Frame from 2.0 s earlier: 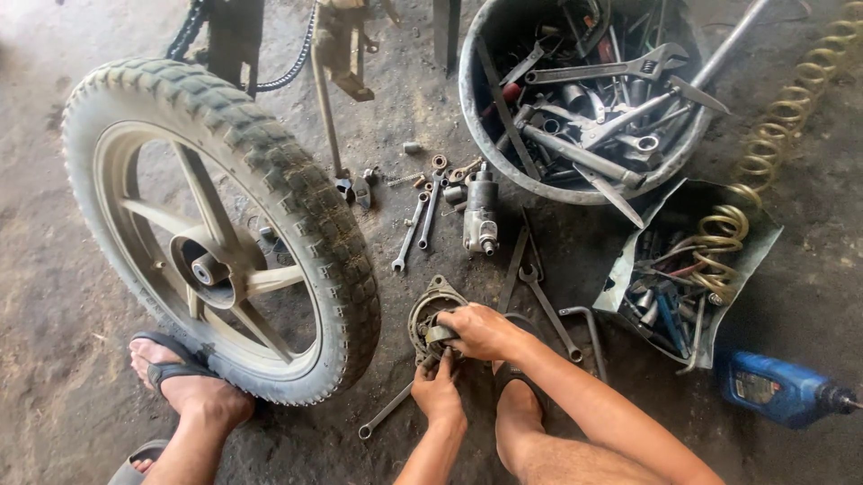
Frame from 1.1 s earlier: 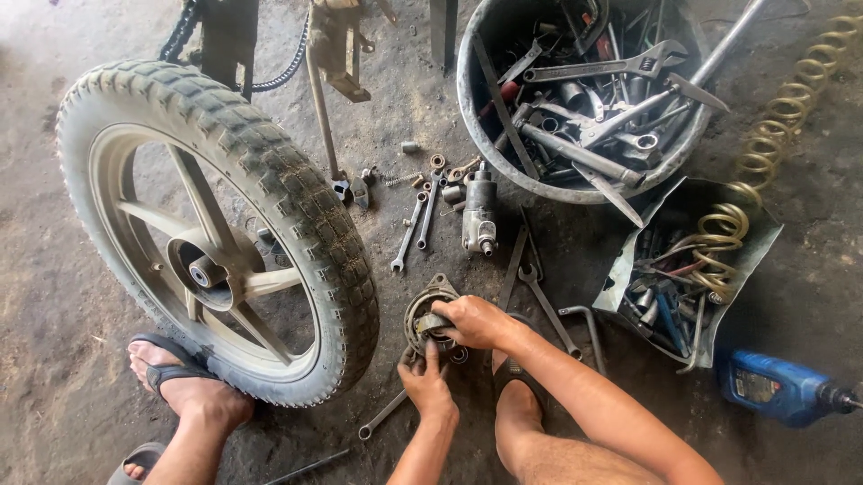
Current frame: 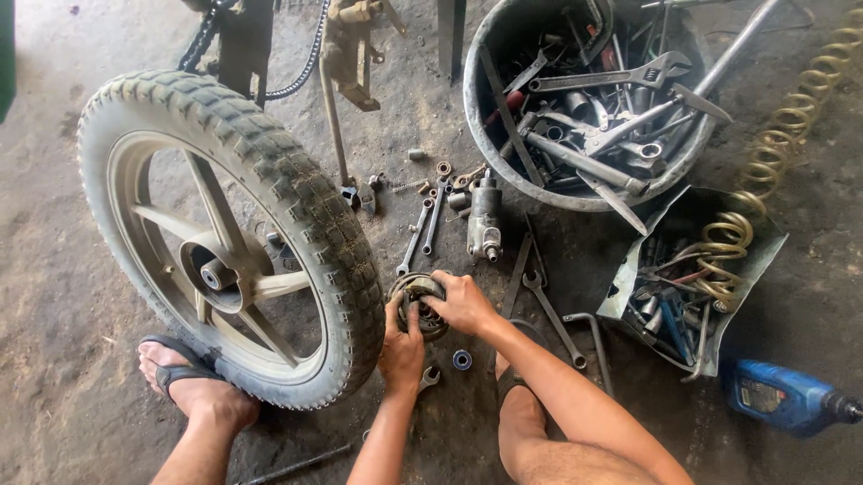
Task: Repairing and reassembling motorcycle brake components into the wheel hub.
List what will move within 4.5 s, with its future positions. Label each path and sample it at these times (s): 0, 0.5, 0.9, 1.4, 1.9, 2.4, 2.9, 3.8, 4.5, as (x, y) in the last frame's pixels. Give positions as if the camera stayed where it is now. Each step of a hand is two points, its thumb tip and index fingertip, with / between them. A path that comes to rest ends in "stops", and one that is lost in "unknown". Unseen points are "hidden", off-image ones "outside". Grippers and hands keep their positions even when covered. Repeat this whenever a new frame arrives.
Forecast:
round metal drum brake plate with shoes: (418, 304) (427, 284) (430, 282) (437, 288) (451, 303) (454, 290) (445, 280) (442, 284) (438, 287)
left hand: (415, 305)/(399, 292) (442, 309)/(402, 267) (448, 308)/(407, 264) (463, 317)/(416, 269) (466, 330)/(434, 293) (461, 322)/(434, 264) (459, 316)/(428, 255) (449, 313)/(423, 260) (450, 320)/(416, 264)
right hand: (427, 298)/(430, 279) (428, 272)/(436, 248) (427, 271)/(438, 246) (446, 277)/(456, 265) (467, 305)/(467, 287) (466, 290)/(466, 267) (451, 263)/(446, 247) (444, 258)/(455, 257) (439, 262)/(448, 251)

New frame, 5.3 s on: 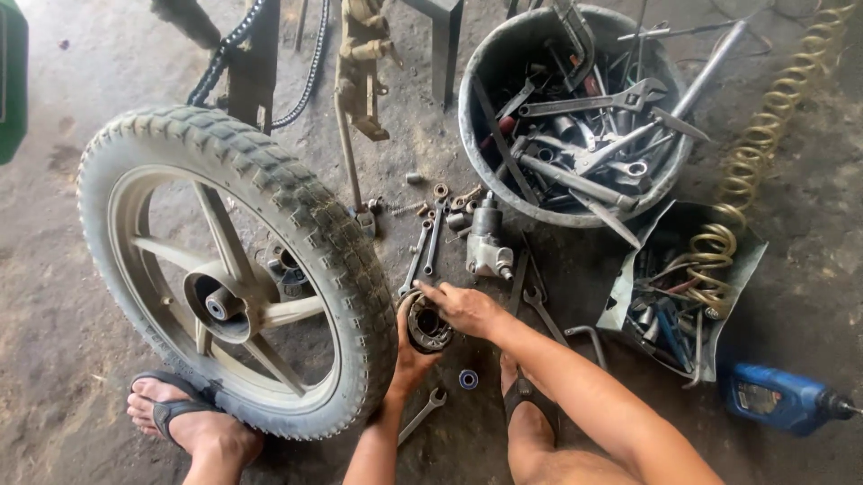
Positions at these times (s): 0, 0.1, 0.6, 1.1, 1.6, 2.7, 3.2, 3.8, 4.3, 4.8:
round metal drum brake plate with shoes: (429, 323) (428, 324) (420, 326) (422, 325) (418, 325) (524, 341) (504, 329) (277, 229) (264, 202) (260, 216)
motorcycle wheel with knobby tire: (236, 279) (236, 279) (236, 279) (236, 279) (236, 279) (236, 279) (236, 279) (255, 283) (262, 276) (261, 277)
small metal axle spacer: hidden hidden hidden hidden hidden hidden hidden (184, 297) (200, 297) (210, 309)
left hand: (446, 344)/(413, 296) (444, 350)/(413, 299) (444, 343)/(399, 302) (443, 346)/(402, 301) (438, 346)/(400, 299) (525, 364)/(480, 326) (463, 393)/(463, 306) (208, 308)/(192, 296) (221, 304)/(213, 294) (223, 315)/(214, 304)
right hand: (440, 311)/(418, 283) (440, 307)/(417, 283) (441, 305)/(413, 282) (439, 305)/(410, 288) (431, 310)/(408, 291) (563, 317)/(517, 317) (545, 320)/(533, 306) (347, 232)/(334, 232) (314, 194)/(315, 205) (306, 204)/(308, 213)

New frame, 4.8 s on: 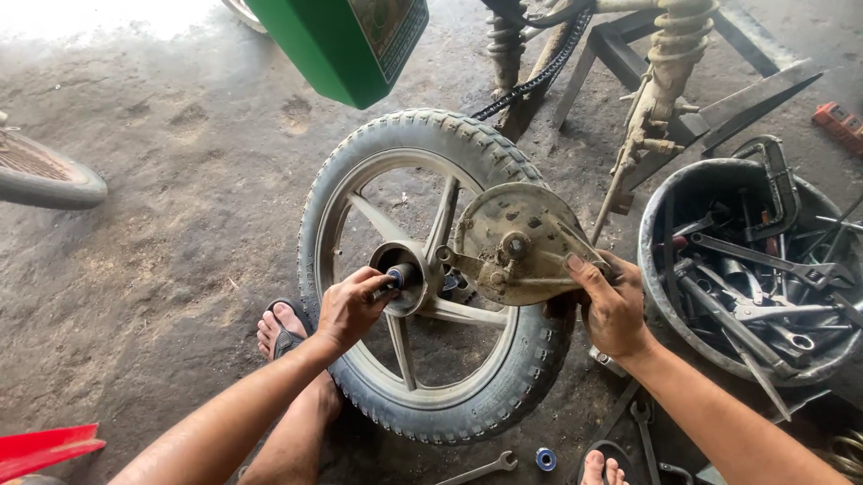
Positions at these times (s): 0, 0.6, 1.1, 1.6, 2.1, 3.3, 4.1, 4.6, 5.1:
round metal drum brake plate with shoes: (519, 245) (519, 246) (495, 245) (380, 282) (393, 285) (399, 282) (400, 280) (384, 282) (387, 287)
small metal axle spacer: (387, 283) (390, 281) (379, 282) (321, 273) (342, 297) (348, 264) (353, 270) hidden hidden
left hand: (395, 293)/(391, 280) (396, 293)/(394, 274) (390, 294)/(386, 277) (314, 244)/(336, 253) (348, 278)/(353, 273) (368, 264)/(354, 269) (374, 271)/(363, 278) (393, 278)/(376, 222) (385, 322)/(358, 261)
right hand: (576, 259)/(556, 262) (574, 260)/(554, 266) (546, 269)/(536, 275) (390, 304)/(394, 303) (402, 308)/(411, 311) (406, 320)/(417, 337) (405, 318)/(430, 315) (418, 289)/(392, 229) (392, 264)/(385, 251)

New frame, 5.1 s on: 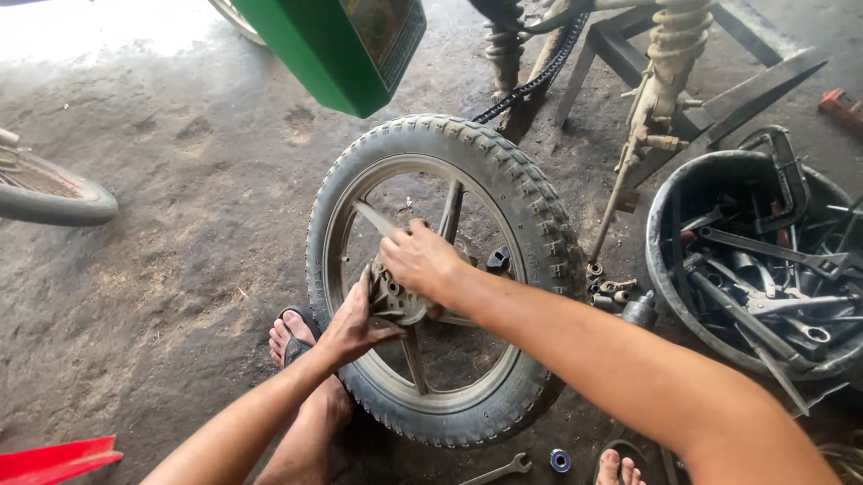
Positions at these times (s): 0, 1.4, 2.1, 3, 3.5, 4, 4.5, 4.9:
left hand: (396, 327)/(367, 266) (432, 326)/(360, 277) (437, 320)/(356, 281) (435, 315)/(355, 285) (437, 319)/(356, 285) (414, 342)/(352, 286) (402, 341)/(361, 283) (403, 340)/(364, 282)
right hand: (403, 268)/(395, 255) (425, 296)/(389, 256) (437, 299)/(369, 250) (445, 299)/(386, 253) (441, 296)/(385, 256) (447, 298)/(388, 257) (450, 306)/(391, 259) (449, 308)/(389, 261)

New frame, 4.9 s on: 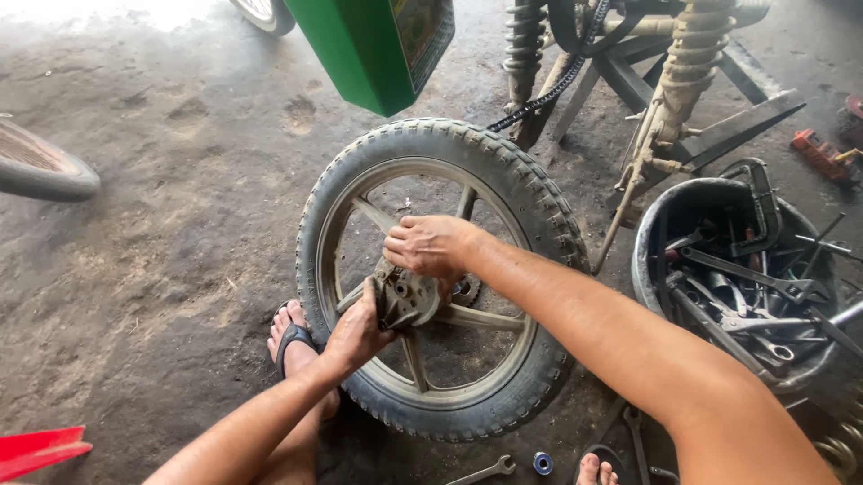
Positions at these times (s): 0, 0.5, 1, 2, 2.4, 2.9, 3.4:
round metal drum brake plate with shoes: (406, 292) (408, 291) (405, 296) outside (672, 472) (604, 428) (602, 438)
left hand: (399, 334)/(363, 275) (389, 332)/(367, 271) (388, 333)/(370, 271) outside/(587, 449) outside/(624, 411) (601, 450)/(594, 389) (607, 439)/(591, 382)
right hand: (450, 301)/(394, 253) (452, 302)/(401, 250) (419, 287)/(402, 255) outside/(688, 476) outside/(728, 482) (616, 419)/(621, 403) outside

